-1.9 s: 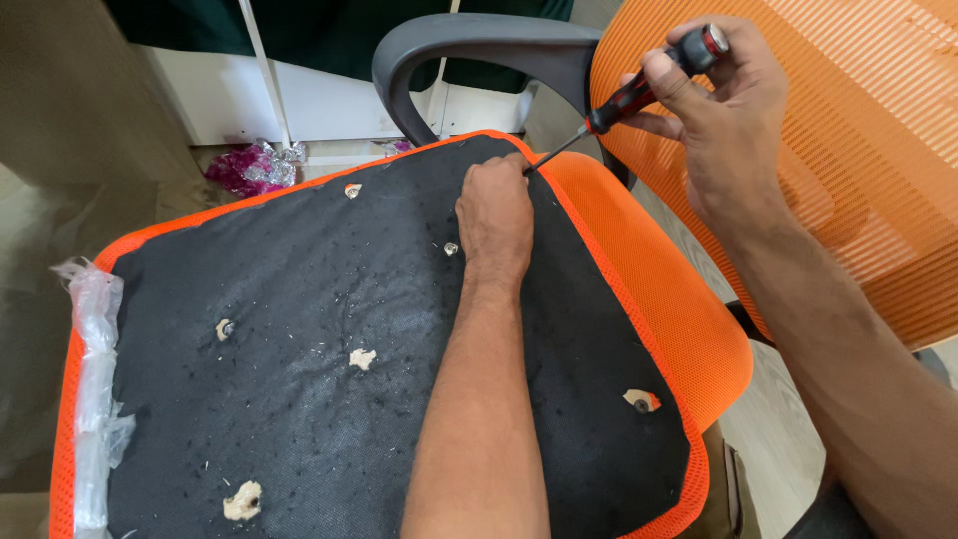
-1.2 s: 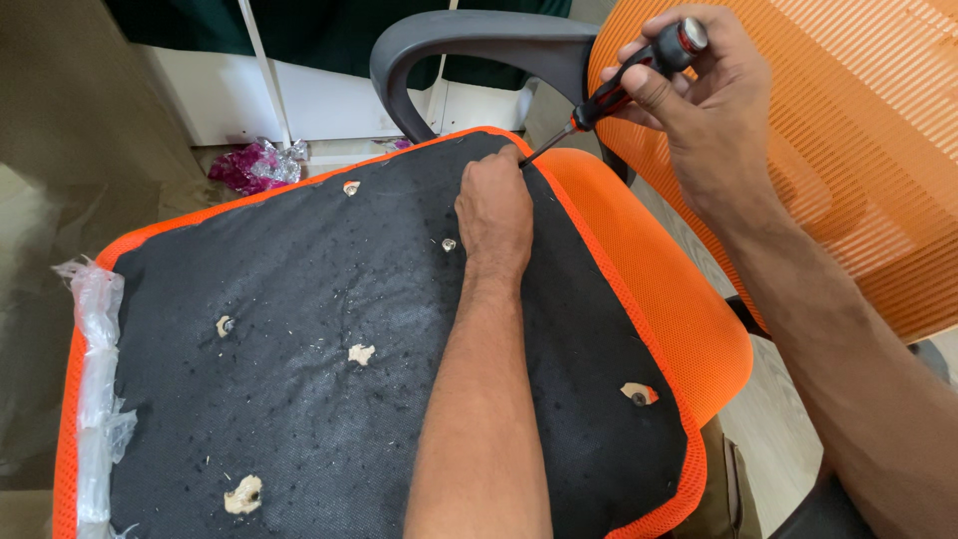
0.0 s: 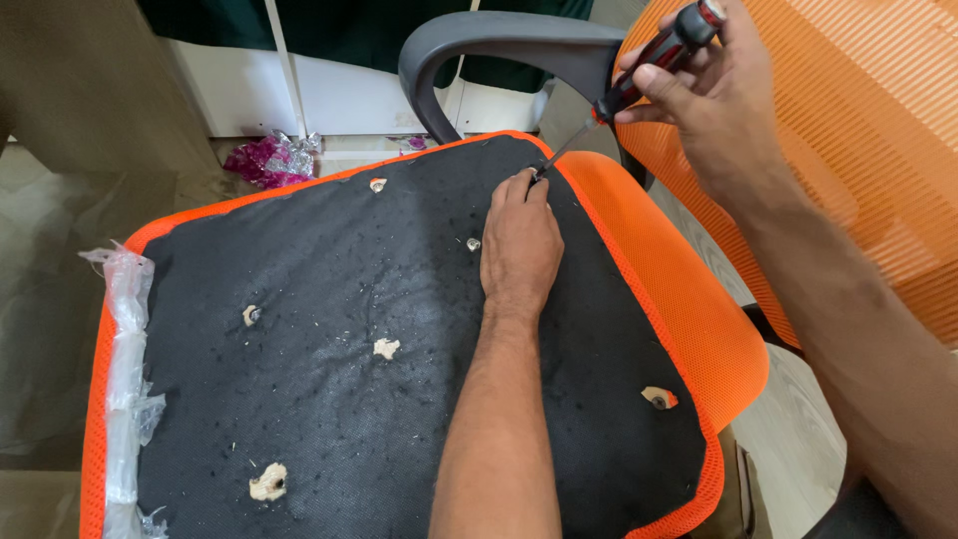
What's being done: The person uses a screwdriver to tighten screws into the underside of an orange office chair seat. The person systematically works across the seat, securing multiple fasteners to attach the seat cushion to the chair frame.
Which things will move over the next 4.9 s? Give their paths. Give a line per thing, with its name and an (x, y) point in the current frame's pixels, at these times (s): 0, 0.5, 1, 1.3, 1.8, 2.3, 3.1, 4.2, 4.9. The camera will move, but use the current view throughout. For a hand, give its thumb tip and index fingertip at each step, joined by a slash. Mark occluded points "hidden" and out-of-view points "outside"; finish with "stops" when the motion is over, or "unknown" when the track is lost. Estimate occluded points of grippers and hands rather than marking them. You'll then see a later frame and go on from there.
black and red screwdriver: (629, 90) (633, 94) (620, 94) (614, 88) (611, 93) (602, 76) (610, 82) stops
right hand: (645, 72)/(671, 18) (643, 86)/(675, 37) (624, 90)/(652, 44) (606, 87)/(634, 19) (610, 103)/(619, 55) (607, 87)/(615, 36) (588, 78)/(629, 35) (584, 79)/(617, 34) (595, 81)/(633, 46)

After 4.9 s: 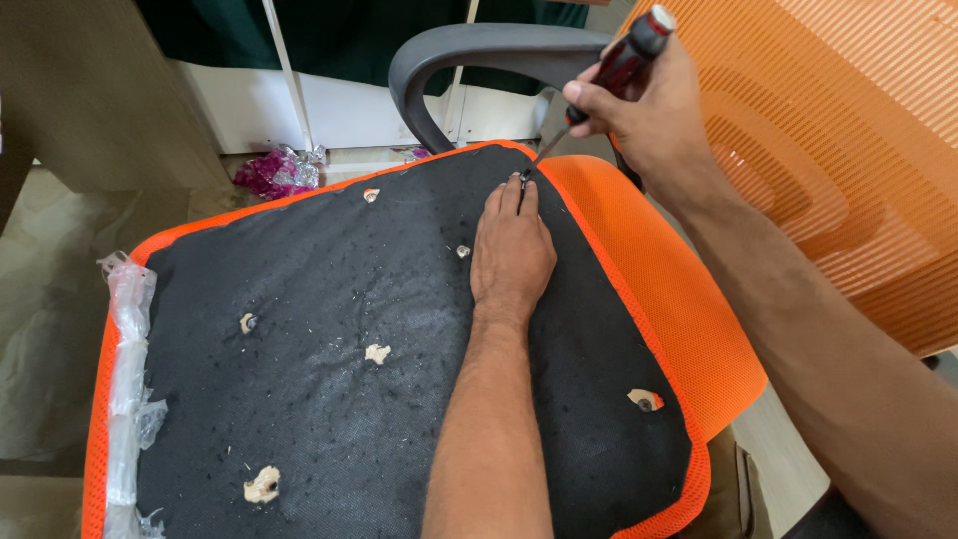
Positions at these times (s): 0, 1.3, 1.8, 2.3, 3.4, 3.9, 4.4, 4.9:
right hand: (578, 87)/(614, 52) (583, 86)/(613, 48) (586, 103)/(597, 63) (605, 103)/(619, 55) (576, 108)/(591, 72) (604, 110)/(628, 67) (591, 105)/(608, 69) (605, 110)/(628, 67)

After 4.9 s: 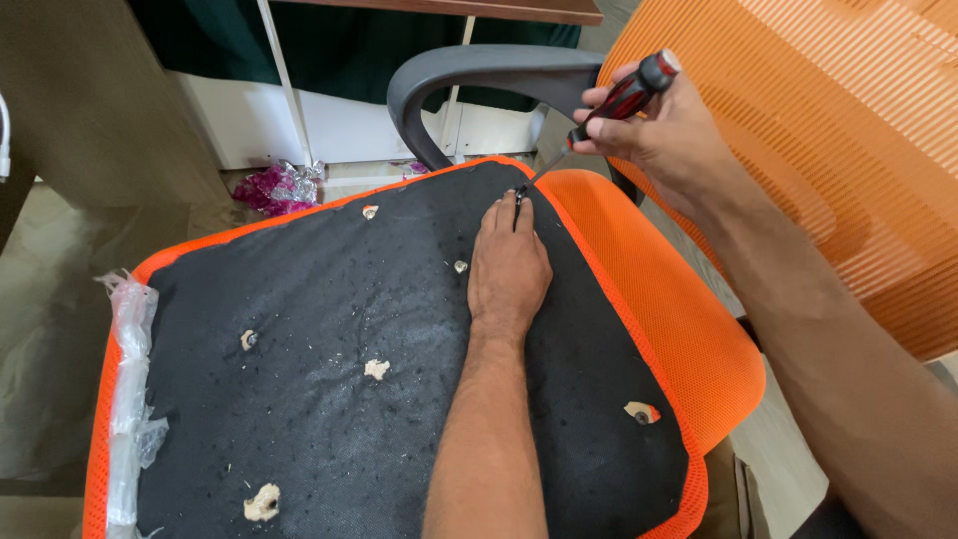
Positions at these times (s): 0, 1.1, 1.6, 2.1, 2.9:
right hand: (600, 124)/(621, 83) (587, 126)/(594, 82) (592, 114)/(620, 78) (585, 130)/(597, 92) (589, 129)/(597, 81)

